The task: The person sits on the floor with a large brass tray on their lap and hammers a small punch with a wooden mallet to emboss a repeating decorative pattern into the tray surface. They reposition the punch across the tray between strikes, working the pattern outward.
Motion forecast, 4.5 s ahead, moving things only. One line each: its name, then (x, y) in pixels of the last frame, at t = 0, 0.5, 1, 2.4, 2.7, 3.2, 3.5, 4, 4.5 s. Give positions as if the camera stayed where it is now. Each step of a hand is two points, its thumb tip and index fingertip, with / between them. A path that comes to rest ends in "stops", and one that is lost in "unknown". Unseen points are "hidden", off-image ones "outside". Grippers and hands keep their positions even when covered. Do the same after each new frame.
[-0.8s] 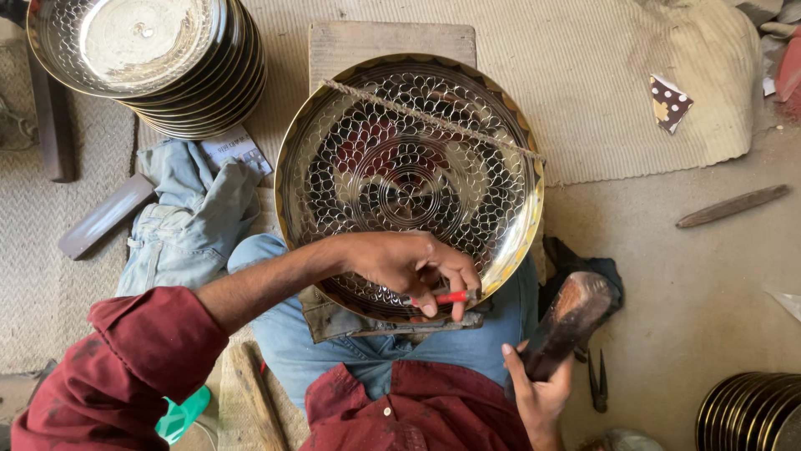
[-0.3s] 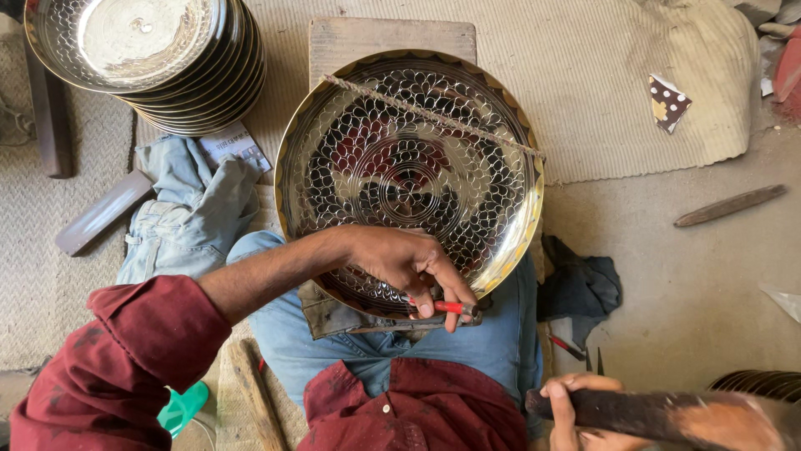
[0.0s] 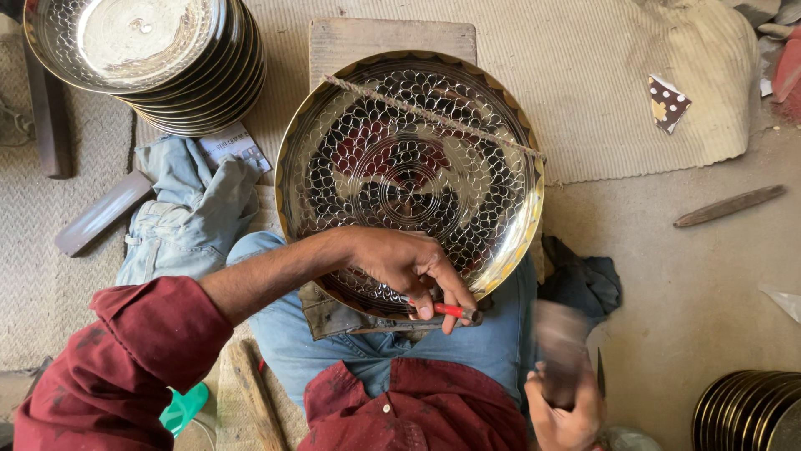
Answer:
dark wooden mallet: (559, 353) (613, 369) (529, 321) (584, 318) (569, 322) (659, 388) (554, 309) (512, 293) (552, 280)
small red metal punch: (449, 311) (447, 302) (449, 301) (452, 302) (454, 282) (451, 299) (456, 290) stops
left hand: (429, 322)/(477, 312) (430, 322)/(473, 307) (436, 319)/(476, 308) (437, 316)/(482, 305) (448, 297)/(495, 267) (437, 313)/(481, 296) (444, 308)/(482, 282) (443, 305)/(481, 292) (442, 300)/(489, 280)
right hand: (537, 373)/(577, 343) (537, 367)/(569, 359) (543, 361)/(560, 322) (537, 355)/(572, 312) (516, 348)/(549, 334) (575, 371)/(669, 366) (533, 354)/(573, 312) (539, 341)/(550, 295) (533, 332)/(564, 272)

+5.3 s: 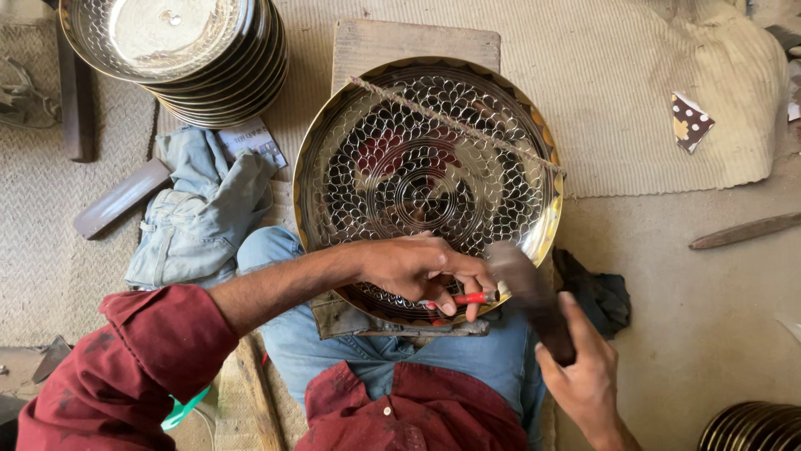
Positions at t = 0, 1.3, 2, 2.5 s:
dark wooden mallet: (531, 301) (519, 282) (529, 274) (526, 271)
small red metal punch: (464, 299) (460, 286) (465, 279) (466, 278)
left hand: (446, 308)/(496, 293) (455, 301)/(495, 275) (457, 297)/(487, 262) (457, 287)/(488, 259)
right hand: (543, 344)/(569, 302) (532, 338)/(552, 295) (546, 322)/(564, 268) (548, 322)/(568, 269)

